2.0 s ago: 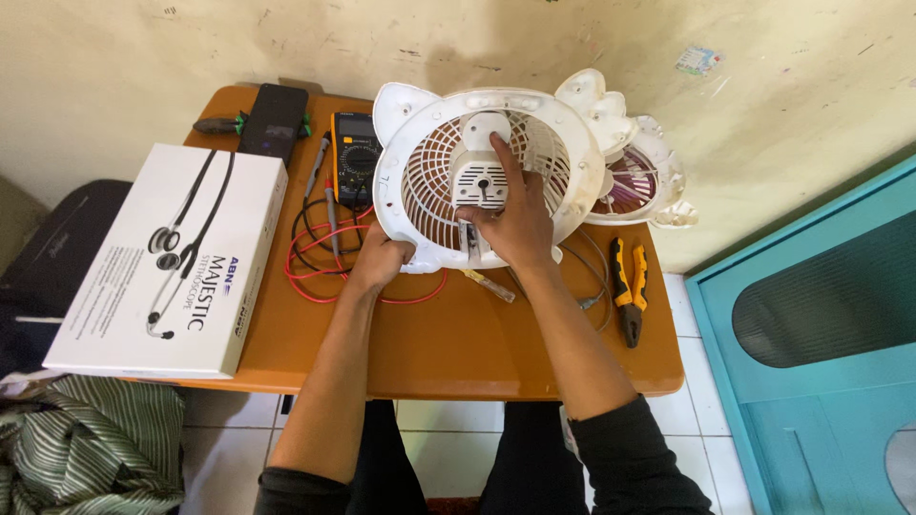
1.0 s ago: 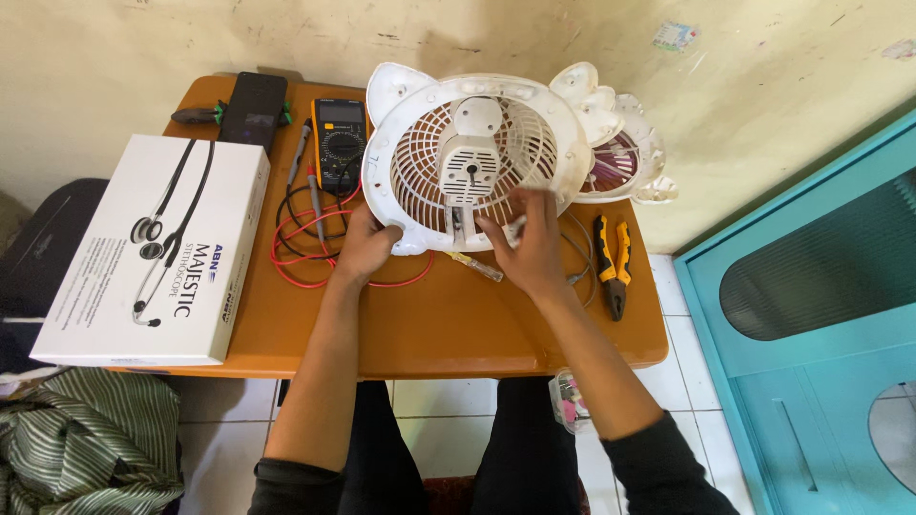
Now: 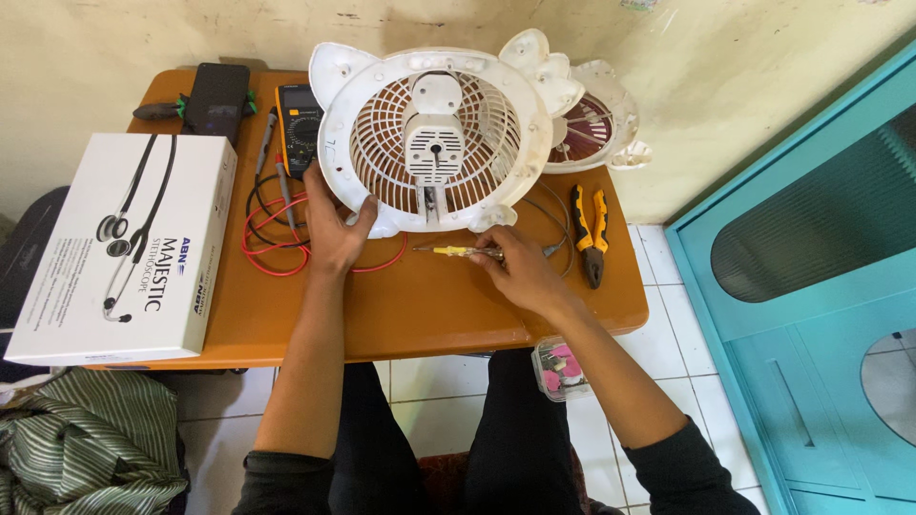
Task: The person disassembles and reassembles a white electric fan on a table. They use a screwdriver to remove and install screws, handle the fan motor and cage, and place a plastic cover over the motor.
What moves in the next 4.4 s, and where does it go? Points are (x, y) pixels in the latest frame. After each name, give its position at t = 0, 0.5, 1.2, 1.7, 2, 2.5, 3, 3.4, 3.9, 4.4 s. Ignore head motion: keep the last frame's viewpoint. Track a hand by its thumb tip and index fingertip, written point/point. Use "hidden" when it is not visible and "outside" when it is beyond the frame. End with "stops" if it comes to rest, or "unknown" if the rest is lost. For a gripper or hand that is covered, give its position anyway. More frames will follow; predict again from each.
white cat-shaped fan cage with motor: (435, 139) (446, 175) stops
yellow screwdriver with clear handle: (464, 252) (542, 285) (646, 356) (619, 375) (613, 374) (634, 374) (646, 379) stops
left hand: (369, 201)/(331, 159) (366, 226)/(313, 200) (566, 351)/(576, 338) (564, 366)/(581, 338) (562, 365)/(583, 341) (565, 358)/(579, 341) (570, 380)/(574, 343) (567, 367)/(569, 352) (569, 359)/(579, 346) (568, 363)/(577, 351)
right hand: (473, 258)/(482, 247) (562, 293)/(569, 279) (671, 369)/(688, 357) (620, 394)/(641, 379) (616, 391)/(638, 380) (648, 394)/(671, 384) (676, 399)/(695, 384) (677, 400)/(697, 385) (682, 405)/(703, 389) (679, 397)/(699, 382)

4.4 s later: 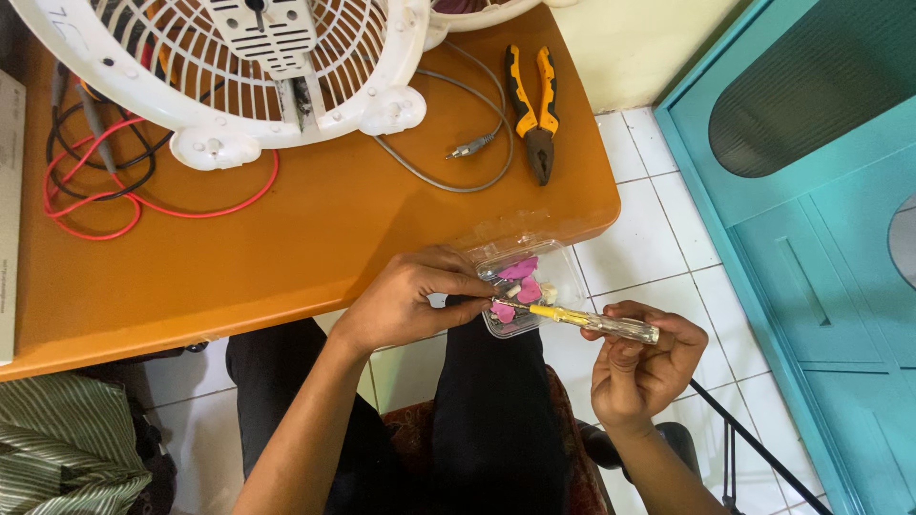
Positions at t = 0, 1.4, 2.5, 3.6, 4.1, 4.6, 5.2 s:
yellow screwdriver with clear handle: (587, 319) (540, 315) (335, 135) (330, 147) (315, 132) (321, 149) (326, 155)
left hand: (484, 311)/(494, 294) (474, 290)/(482, 279) (302, 62)/(339, 62) (270, 138)/(269, 121) (269, 140)/(267, 111) (278, 154)/(260, 107) (293, 162)/(276, 117)
right hand: (629, 340)/(656, 316) (567, 323)/(561, 311) (321, 146)/(339, 127) (321, 153)/(331, 132) (313, 141)/(319, 119) (318, 155)/(326, 138) (326, 166)/(332, 145)

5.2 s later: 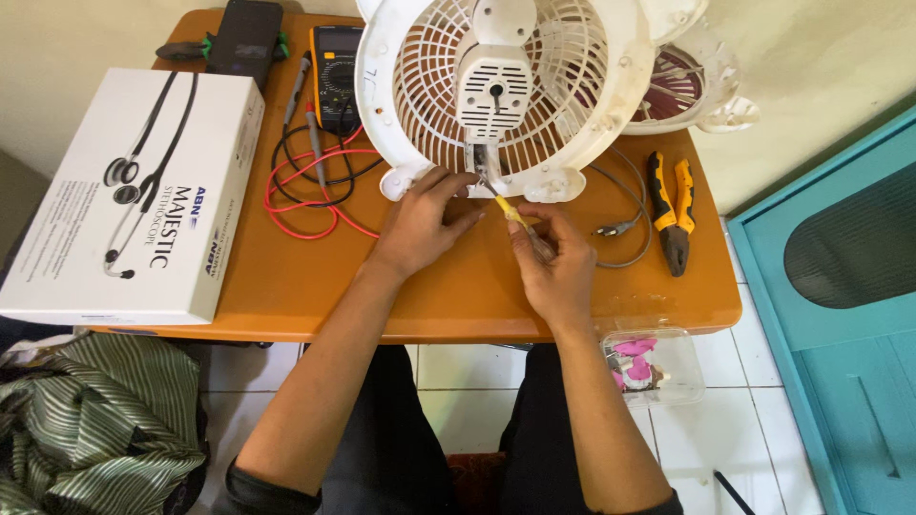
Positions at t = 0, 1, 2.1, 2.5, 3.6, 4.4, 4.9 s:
yellow screwdriver with clear handle: (515, 217) (516, 227) (595, 205) (577, 200) (517, 214) stops
small metal screw: hidden (502, 237) hidden hidden (460, 177) stops
left hand: (477, 215)/(474, 180) (485, 227)/(485, 184) (531, 247)/(550, 239) (514, 255)/(526, 247) (452, 177)/(454, 170) (454, 178)/(461, 175) (455, 181)/(462, 179)
right hand: (515, 226)/(521, 210) (517, 233)/(521, 216) (607, 215)/(602, 208) (587, 213)/(583, 207) (532, 220)/(528, 213) stops

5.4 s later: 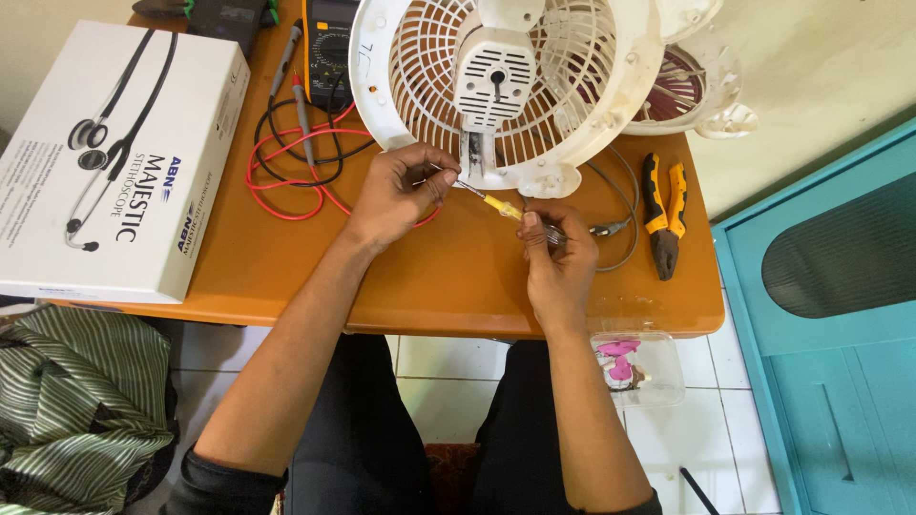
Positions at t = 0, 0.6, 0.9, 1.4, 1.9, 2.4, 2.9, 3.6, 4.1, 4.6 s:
white vented plastic motor cover: (497, 70) (497, 70) (497, 70) (497, 70) (497, 70) (497, 70) (497, 70) (503, 60) (501, 77) (530, 121)
small metal screw: (451, 176) (439, 159) (431, 161) (439, 161) (428, 161) (429, 166) hidden hidden hidden hidden
left hand: (453, 178)/(454, 173) (452, 168)/(452, 176) (452, 165)/(453, 173) (436, 149)/(444, 163) (445, 155)/(446, 170) (452, 168)/(447, 182) (423, 155)/(426, 154) (395, 119)/(380, 101) (393, 125)/(378, 107) (398, 129)/(363, 105)
right hand: (528, 215)/(527, 213) (527, 218)/(529, 210) (512, 223)/(522, 209) (501, 230)/(512, 213) (504, 227)/(514, 211) (506, 226)/(519, 212) (526, 216)/(533, 214) (436, 100)/(556, 49) (454, 105)/(552, 58) (501, 149)/(574, 104)

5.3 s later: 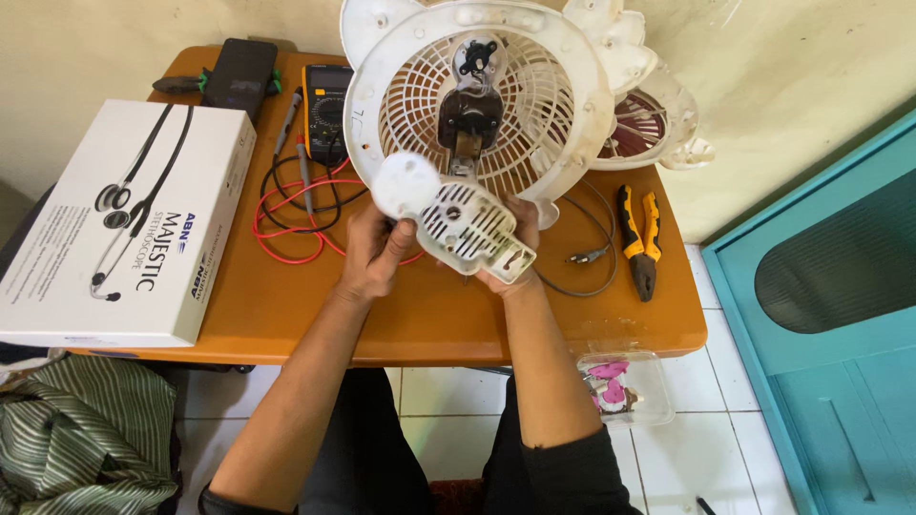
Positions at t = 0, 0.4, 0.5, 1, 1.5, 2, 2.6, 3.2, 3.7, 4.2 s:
white vented plastic motor cover: (455, 219) (427, 216) (418, 219) (430, 210) (456, 244) (476, 247) stops
yellow screwdriver with clear handle: hidden hidden hidden hidden hidden (561, 208) (501, 162) (490, 168) (484, 170) (483, 154)
left hand: (411, 220)/(419, 198) (392, 196)/(392, 187) (384, 192)/(385, 182) (371, 189)/(393, 187) (374, 210)/(408, 239) (441, 240)/(426, 252) (450, 159)/(445, 131) (436, 151)/(417, 121) (460, 175)/(437, 123) (460, 183)/(441, 123)
right hand: (518, 192)/(453, 188) (509, 185)/(454, 186) (508, 186)/(454, 185) (507, 232)/(475, 178) (510, 192)/(492, 193) (527, 172)/(537, 172) (478, 154)/(473, 126) (467, 150)/(469, 127) (472, 143)/(478, 130) (469, 134)/(484, 143)

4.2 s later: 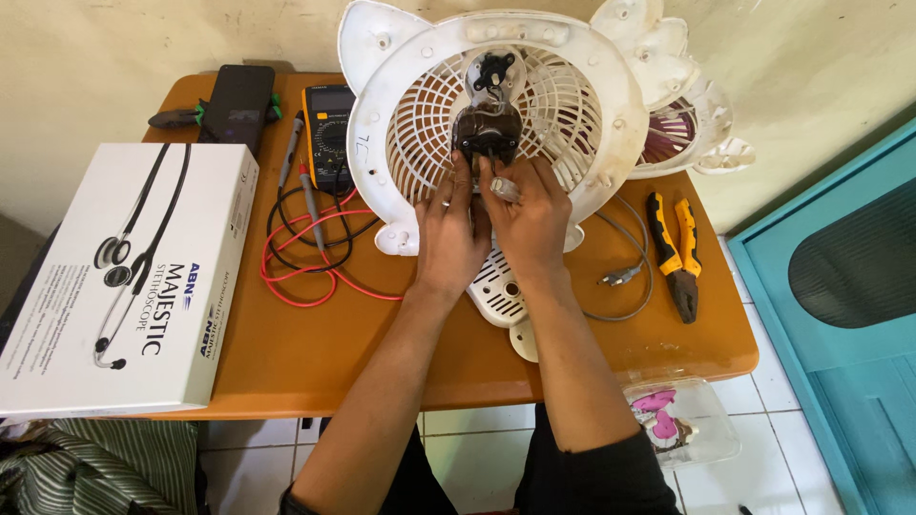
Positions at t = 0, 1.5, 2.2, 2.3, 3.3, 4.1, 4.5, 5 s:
yellow screwdriver with clear handle: (502, 187) (482, 150) (487, 157) (504, 155) (508, 161) (501, 159) (504, 166) (526, 167)
left hand: (477, 214)/(453, 153) (503, 231)/(455, 160) (502, 232)/(451, 158) (490, 228)/(453, 157) stops

